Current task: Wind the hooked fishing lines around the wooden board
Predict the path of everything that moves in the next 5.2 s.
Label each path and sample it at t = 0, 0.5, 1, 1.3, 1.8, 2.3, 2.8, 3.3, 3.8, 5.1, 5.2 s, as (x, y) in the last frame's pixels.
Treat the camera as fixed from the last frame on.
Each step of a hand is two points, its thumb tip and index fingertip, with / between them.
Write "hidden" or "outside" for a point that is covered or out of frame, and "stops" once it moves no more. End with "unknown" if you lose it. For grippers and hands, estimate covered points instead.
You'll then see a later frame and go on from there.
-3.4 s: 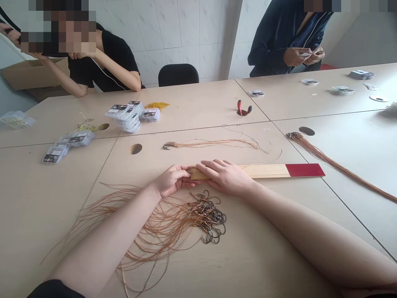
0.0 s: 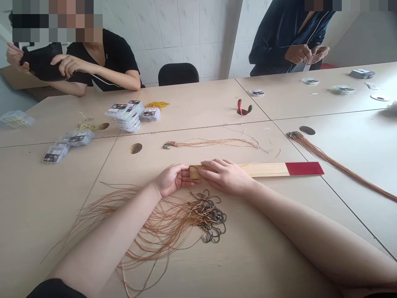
left hand: (189, 169)/(197, 170) (189, 166)/(198, 169) (189, 170)/(196, 169) (191, 175)/(198, 171) (195, 176)/(201, 173) stops

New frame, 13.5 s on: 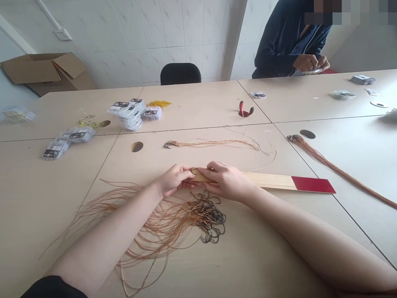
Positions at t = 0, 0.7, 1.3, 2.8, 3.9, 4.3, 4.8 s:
wooden board with red end: (261, 180) (274, 172) (267, 174) (255, 176) stops
single hooked fishing line: (197, 170) (214, 162) (239, 164) (197, 171) (195, 171) (195, 171) (193, 155)
left hand: (198, 177)/(201, 177) (188, 169)/(198, 174) (192, 169)/(199, 173) (194, 171)/(196, 165) (188, 177)/(186, 178) (187, 176)/(187, 178) (183, 160)/(183, 161)
right hand: (207, 184)/(199, 170) (232, 182)/(214, 163) (255, 189)/(237, 164) (206, 185)/(204, 182) (204, 192)/(197, 177) (204, 191)/(197, 176) (208, 181)/(203, 168)

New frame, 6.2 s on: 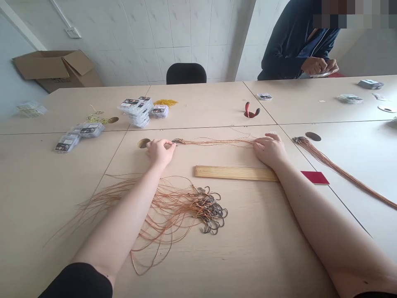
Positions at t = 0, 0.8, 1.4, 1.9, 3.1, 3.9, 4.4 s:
left hand: (174, 144)/(171, 146) (174, 150)/(178, 146) (173, 150)/(176, 148) (172, 150)/(174, 147) (174, 148)/(171, 146) (173, 148)/(174, 147) (182, 150)/(184, 146)

